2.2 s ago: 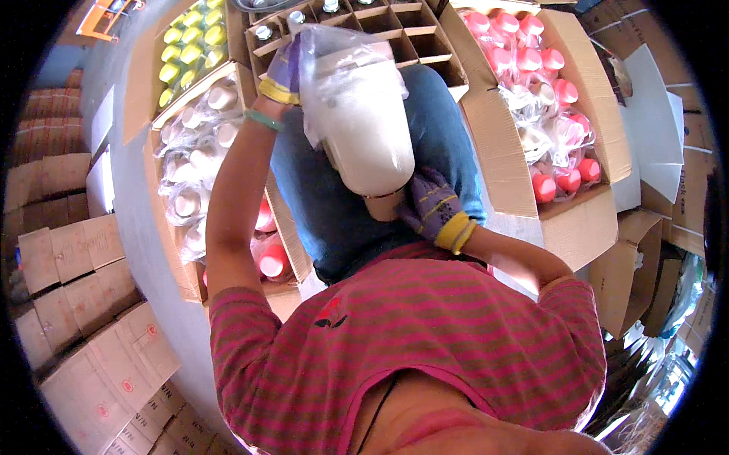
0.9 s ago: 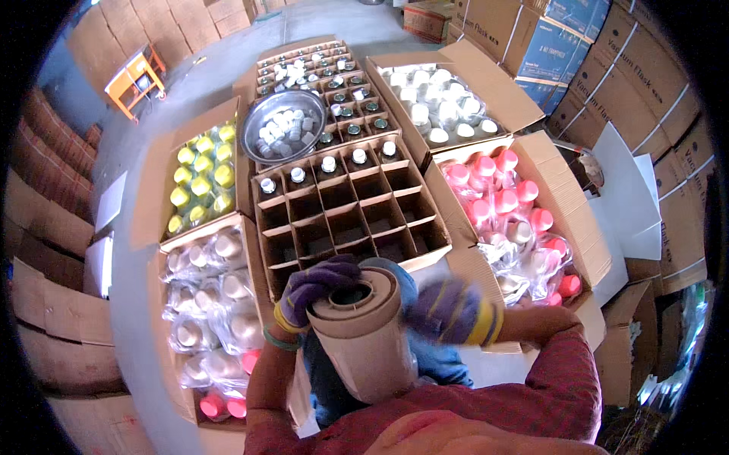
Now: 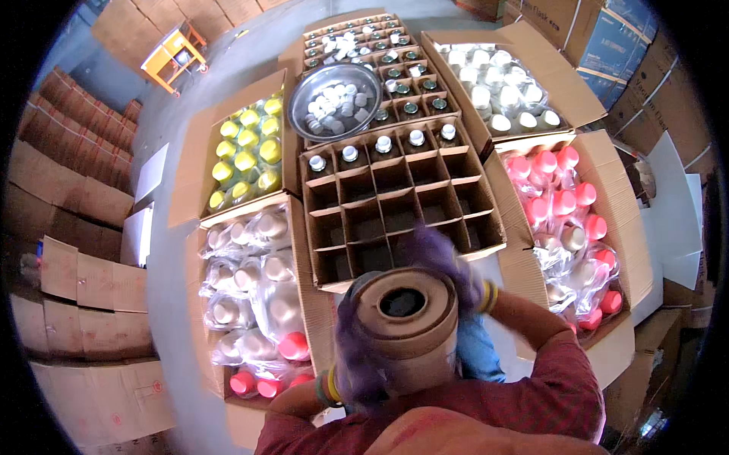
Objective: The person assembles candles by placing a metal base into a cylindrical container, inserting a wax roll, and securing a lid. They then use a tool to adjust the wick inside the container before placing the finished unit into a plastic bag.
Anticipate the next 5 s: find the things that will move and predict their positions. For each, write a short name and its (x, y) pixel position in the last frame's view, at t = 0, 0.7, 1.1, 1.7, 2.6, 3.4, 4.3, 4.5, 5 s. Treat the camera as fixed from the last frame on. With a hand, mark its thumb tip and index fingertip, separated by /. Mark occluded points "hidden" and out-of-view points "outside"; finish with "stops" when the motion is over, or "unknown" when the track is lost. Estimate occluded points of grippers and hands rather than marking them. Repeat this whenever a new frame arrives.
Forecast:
beige plastic flask shell: (417, 364) (423, 333) stops
round beige threaded base cap: (403, 307) (390, 179) (390, 160) (381, 159) (358, 194) (360, 197) (342, 212) stops
silver glass flask liner: (417, 141) (417, 141) (417, 141) (417, 141) (417, 141) (417, 141) (422, 145) (422, 137) (394, 179)
left hand: (375, 352)/(392, 311) (363, 245)/(345, 227) (379, 233)/(367, 221) (383, 198)/(364, 192) (363, 209)/(353, 203) (364, 212)/(356, 207) (326, 229)/(322, 227) (329, 211)/(321, 203) (375, 199)/(379, 174)
right hand: (448, 272)/(421, 245) (428, 221)/(424, 211) (398, 189)/(401, 161) (384, 170)/(383, 149) (382, 206)/(376, 187) (371, 206)/(370, 180) (415, 150)/(432, 123) (417, 141)/(438, 113) (465, 195)/(452, 116)

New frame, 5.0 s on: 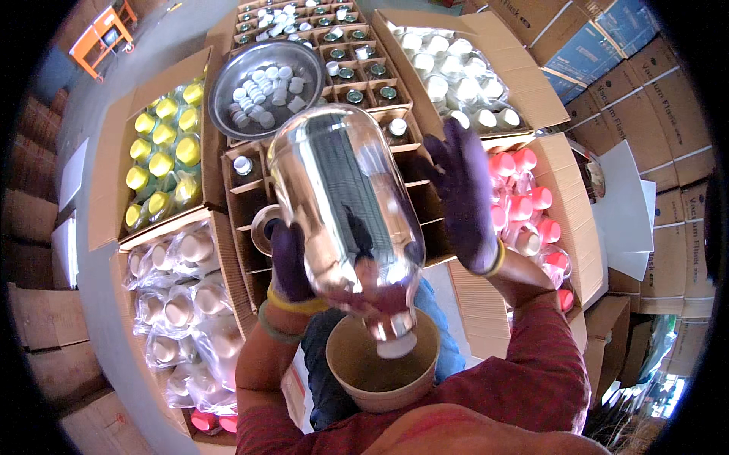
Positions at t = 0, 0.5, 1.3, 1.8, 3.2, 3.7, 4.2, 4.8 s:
beige plastic flask shell: (383, 370) (393, 399) (413, 409) (419, 415) (404, 402) stops
round beige threaded base cap: (267, 230) (267, 230) (267, 230) (267, 230) (297, 228) (362, 257) (392, 354) (412, 362)
silver glass flask liner: (347, 216) (393, 360) (415, 391) (419, 394) (406, 388) (406, 388) (406, 388) hidden
left hand: (324, 241)/(323, 200) (362, 397)/(349, 323) (406, 428)/(357, 338) (419, 435)/(381, 344) (242, 250)/(244, 218) (365, 323)/(346, 309) (312, 396)/(324, 328) (374, 394)/(401, 374)
right hand: (464, 269)/(439, 142) (431, 380)/(393, 294) (444, 396)/(419, 370) (453, 394)/(427, 371) (354, 290)/(331, 236) (457, 302)/(393, 251) (456, 395)/(428, 388) (478, 380)/(436, 363)

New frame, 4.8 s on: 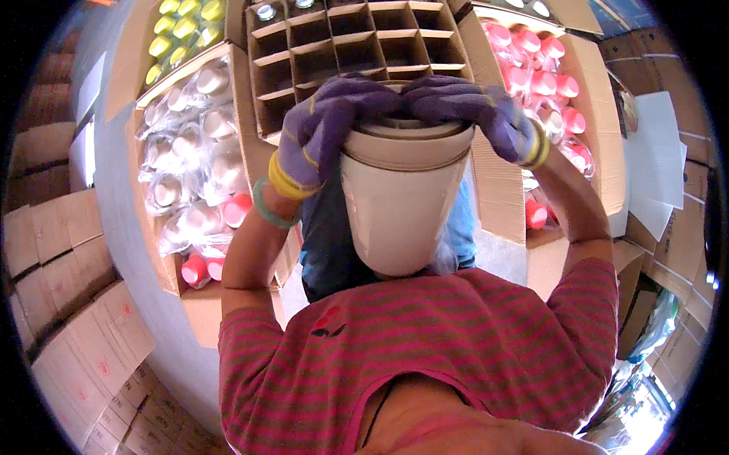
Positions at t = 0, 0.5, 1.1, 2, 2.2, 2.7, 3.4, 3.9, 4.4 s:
beige plastic flask shell: (402, 212) (388, 206) (403, 212) (381, 217) (387, 217) (388, 215) (374, 211) (387, 225) (375, 216)
round beige threaded base cap: (408, 134) (388, 108) (396, 122) (377, 133) (390, 131) (383, 121) (367, 119) (383, 140) (366, 138)
left hand: (347, 102)/(386, 102) (339, 88)/(362, 61) (324, 146)/(351, 92) (317, 85)/(367, 55) (333, 97)/(383, 38) (332, 91)/(357, 42) (286, 78)/(351, 54) (344, 100)/(389, 69) (353, 71)/(394, 71)
right hand: (480, 126)/(429, 104) (580, 163)/(434, 98) (459, 91)/(405, 91) (424, 104)/(396, 90) (441, 99)/(412, 94) (445, 82)/(395, 85) (515, 101)/(398, 102) (455, 169)/(394, 133) (413, 170)/(387, 143)

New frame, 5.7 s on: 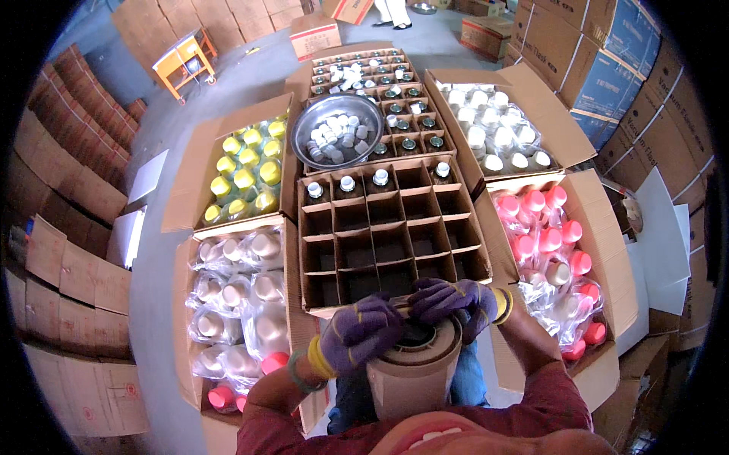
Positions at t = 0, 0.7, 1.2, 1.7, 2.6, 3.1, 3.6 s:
beige plastic flask shell: (412, 384) (408, 384) (401, 385) (407, 376) (418, 436) (422, 441) (426, 423)
round beige threaded base cap: (415, 339) (417, 338) (396, 342) (402, 325) (428, 392) (430, 406) (457, 382)
metal pronged tool: hidden hidden hidden (516, 281) (441, 364) (448, 355) (454, 347)
left hand: (394, 335)/(393, 336) (403, 346)/(398, 350) (368, 326)/(362, 335) (347, 336)/(362, 300) (398, 441)/(400, 384) (394, 443)/(404, 391) (454, 407)/(440, 367)
right hand: (464, 346)/(427, 320) (464, 336)/(424, 318) (428, 345)/(413, 328) (510, 286)/(518, 266) (462, 357)/(434, 348) (447, 396)/(444, 384) (455, 365)/(471, 340)

